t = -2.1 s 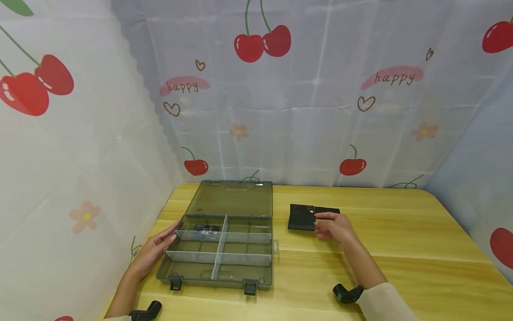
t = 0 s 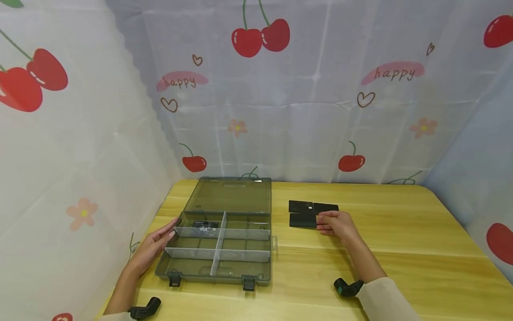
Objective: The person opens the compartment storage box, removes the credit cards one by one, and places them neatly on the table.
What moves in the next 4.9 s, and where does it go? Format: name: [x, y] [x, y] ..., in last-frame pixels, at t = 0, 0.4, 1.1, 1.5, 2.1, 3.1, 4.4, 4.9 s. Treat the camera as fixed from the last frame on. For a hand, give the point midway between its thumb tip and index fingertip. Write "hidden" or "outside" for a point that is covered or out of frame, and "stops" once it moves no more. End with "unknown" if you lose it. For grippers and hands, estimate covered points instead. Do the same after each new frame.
right hand: [321, 216] [321, 216] [324, 214] [325, 206] [312, 227] [312, 239] [236, 210] [220, 205]

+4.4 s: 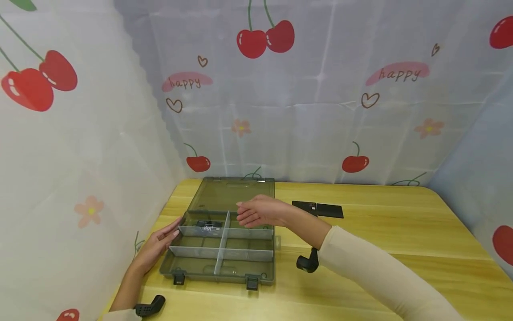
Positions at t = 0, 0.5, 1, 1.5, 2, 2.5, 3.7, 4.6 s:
black VIP card: [209, 226] [209, 226] [209, 226] [209, 226] [209, 226] [209, 226] [201, 224] [198, 223]
right hand: [239, 210] [224, 205] [217, 203] [214, 205] [213, 207] [213, 207] [212, 209] [204, 217]

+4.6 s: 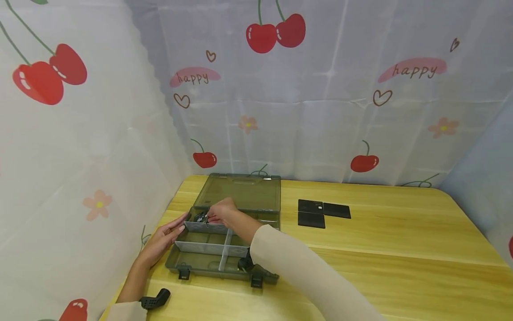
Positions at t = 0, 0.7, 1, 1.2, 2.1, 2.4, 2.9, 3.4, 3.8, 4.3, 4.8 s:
black VIP card: [204, 219] [202, 219] [205, 215] [208, 212] [216, 213] [220, 214] [231, 219] [248, 224] [259, 228] [272, 232] [285, 234]
right hand: [210, 214] [209, 213] [214, 210] [219, 207] [230, 209] [234, 210] [247, 215] [264, 221] [276, 224] [289, 229] [302, 230]

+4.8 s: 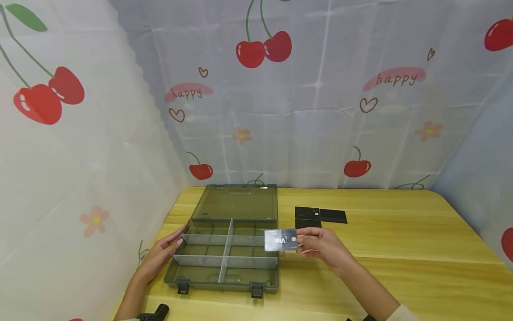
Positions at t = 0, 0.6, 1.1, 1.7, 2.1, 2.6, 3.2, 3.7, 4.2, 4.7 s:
black VIP card: [281, 240] [296, 236] [306, 229] [317, 224] [322, 222] [330, 221] [338, 224] stops
right hand: [298, 235] [313, 234] [323, 228] [332, 224] [338, 222] [345, 222] [352, 225] stops

